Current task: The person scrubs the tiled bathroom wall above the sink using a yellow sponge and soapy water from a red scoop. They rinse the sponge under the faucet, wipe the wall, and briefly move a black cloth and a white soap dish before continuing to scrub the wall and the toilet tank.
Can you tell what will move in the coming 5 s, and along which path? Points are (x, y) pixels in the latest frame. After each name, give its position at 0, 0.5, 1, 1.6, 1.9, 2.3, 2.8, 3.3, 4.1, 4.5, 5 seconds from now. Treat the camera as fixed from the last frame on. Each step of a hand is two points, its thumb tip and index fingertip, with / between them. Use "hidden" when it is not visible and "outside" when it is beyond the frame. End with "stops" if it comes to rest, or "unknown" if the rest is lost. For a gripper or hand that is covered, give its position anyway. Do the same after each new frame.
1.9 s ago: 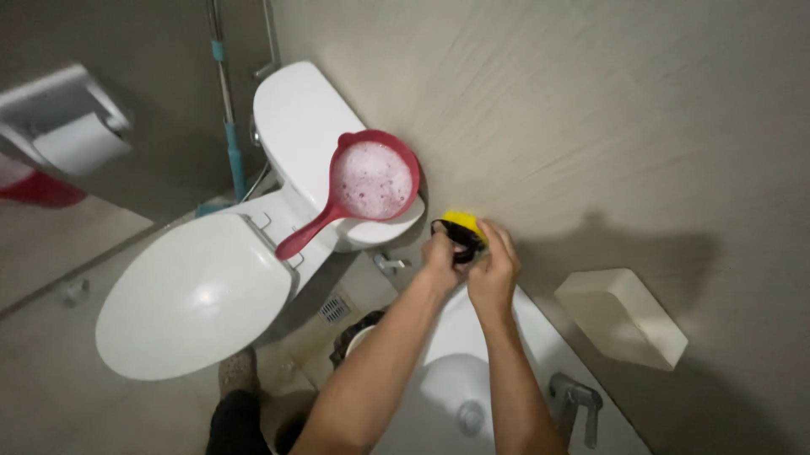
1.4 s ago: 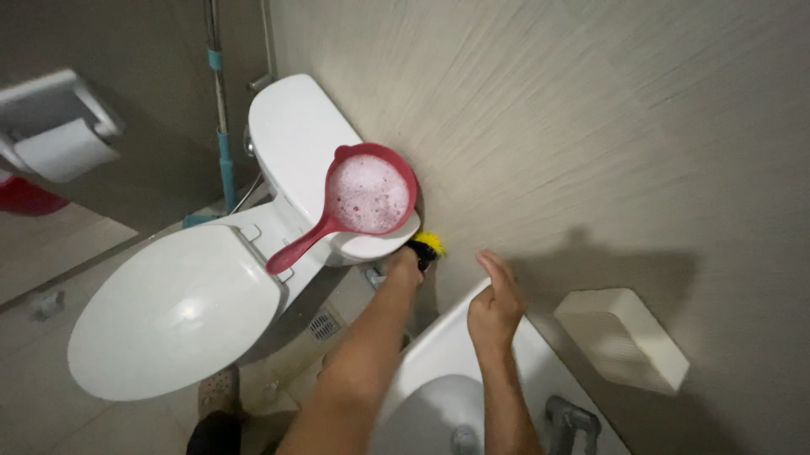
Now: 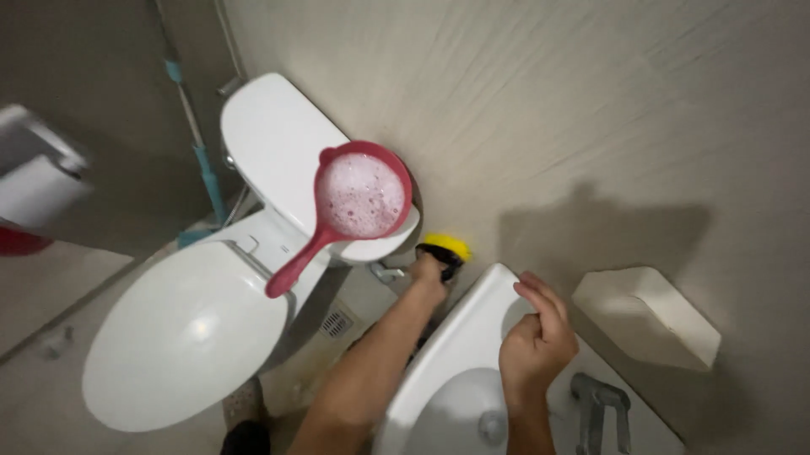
yellow and black scrub brush: (443, 252) (439, 241) (379, 178) (356, 160) (408, 58) (428, 164) (405, 162) (412, 179) (406, 184) (461, 248) (481, 159)
red water scoop: (358, 196) (358, 196) (358, 196) (356, 175) (351, 169) (304, 203) (275, 191) (254, 195) (288, 224) (301, 241) (301, 242)
left hand: (424, 248)/(439, 249) (430, 229)/(434, 235) (359, 211)/(363, 205) (332, 216)/(327, 215) (320, 216)/(305, 224) (273, 260)/(263, 269) (248, 256)/(240, 272) (224, 261)/(219, 274) (253, 287)/(246, 293) (266, 302)/(256, 312) (272, 308)/(261, 316)
right hand: (536, 317)/(519, 288) (464, 286)/(463, 251) (386, 204)/(404, 182) (355, 177)/(369, 158) (414, 121)/(410, 62) (420, 192)/(400, 149) (392, 188)/(376, 147) (400, 205)/(391, 163) (388, 206)/(392, 162) (442, 251)/(450, 228) (458, 179)/(460, 150)

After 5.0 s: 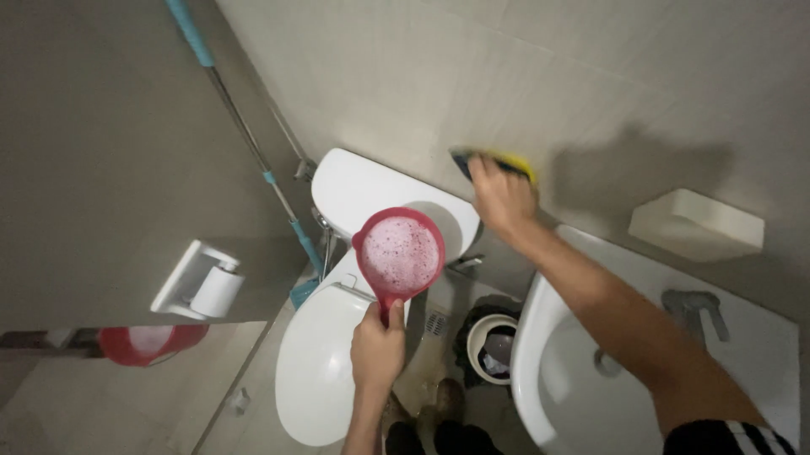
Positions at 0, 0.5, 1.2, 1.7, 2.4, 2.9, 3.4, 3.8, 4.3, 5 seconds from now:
yellow and black scrub brush: (496, 163) (421, 146) (446, 184) (444, 179) (443, 175) (455, 183) outside (442, 161) (424, 132) (393, 85)
red water scoop: (399, 257) (373, 263) (366, 259) (370, 255) (375, 262) (379, 252) (385, 267) (362, 251) (364, 247) (354, 258)
left hand: (396, 300)/(390, 310) (375, 307)/(372, 316) (370, 300)/(368, 307) (375, 297)/(370, 306) (377, 306)/(369, 315) (383, 297)/(377, 305) (386, 308)/(382, 319) (364, 294)/(360, 304) (364, 291)/(361, 304) (358, 301)/(355, 312)
right hand: (485, 182)/(480, 163) (418, 171)/(402, 152) (428, 197)/(427, 188) (434, 191)/(420, 178) (434, 192)/(421, 175) (446, 199)/(432, 183) outside (426, 172)/(418, 158) unknown

